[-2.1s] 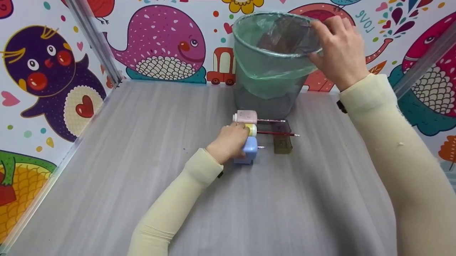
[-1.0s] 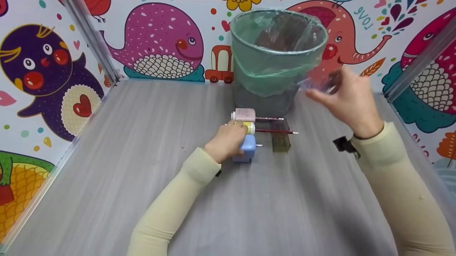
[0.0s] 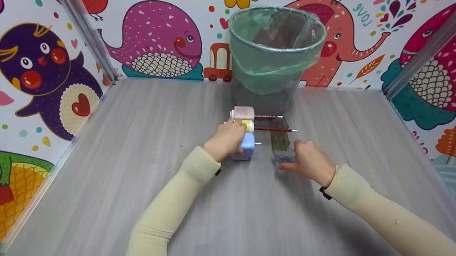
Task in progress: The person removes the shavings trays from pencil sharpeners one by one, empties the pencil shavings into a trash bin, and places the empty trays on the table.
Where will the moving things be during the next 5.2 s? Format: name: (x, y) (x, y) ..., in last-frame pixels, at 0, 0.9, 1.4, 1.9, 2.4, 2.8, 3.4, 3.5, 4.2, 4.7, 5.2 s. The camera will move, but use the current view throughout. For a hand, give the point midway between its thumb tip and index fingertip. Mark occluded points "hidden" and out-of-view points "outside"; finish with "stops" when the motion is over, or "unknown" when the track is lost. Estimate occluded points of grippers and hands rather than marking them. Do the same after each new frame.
translucent olive-yellow shavings tray: (280, 139) (280, 139) (280, 139) (280, 139) (280, 139) (279, 140) (281, 139) (282, 139) (292, 139) (298, 136) (305, 129)
right hand: (287, 164) (280, 168) (281, 168) (285, 161) (287, 152) (283, 149) (285, 148) (286, 148) (295, 148) (300, 150) (307, 142)

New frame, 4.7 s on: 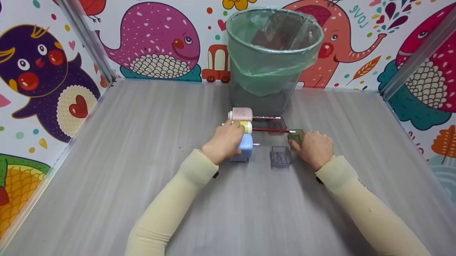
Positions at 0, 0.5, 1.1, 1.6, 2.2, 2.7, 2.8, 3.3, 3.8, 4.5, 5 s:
translucent olive-yellow shavings tray: (296, 137) (303, 130) (322, 77) (311, 37) (299, 37) (297, 37) (298, 37) (315, 36) (320, 71) (301, 129) (296, 136)
right hand: (298, 150) (305, 143) (324, 85) (313, 39) (295, 40) (294, 43) (295, 41) (319, 42) (323, 78) (304, 137) (299, 148)

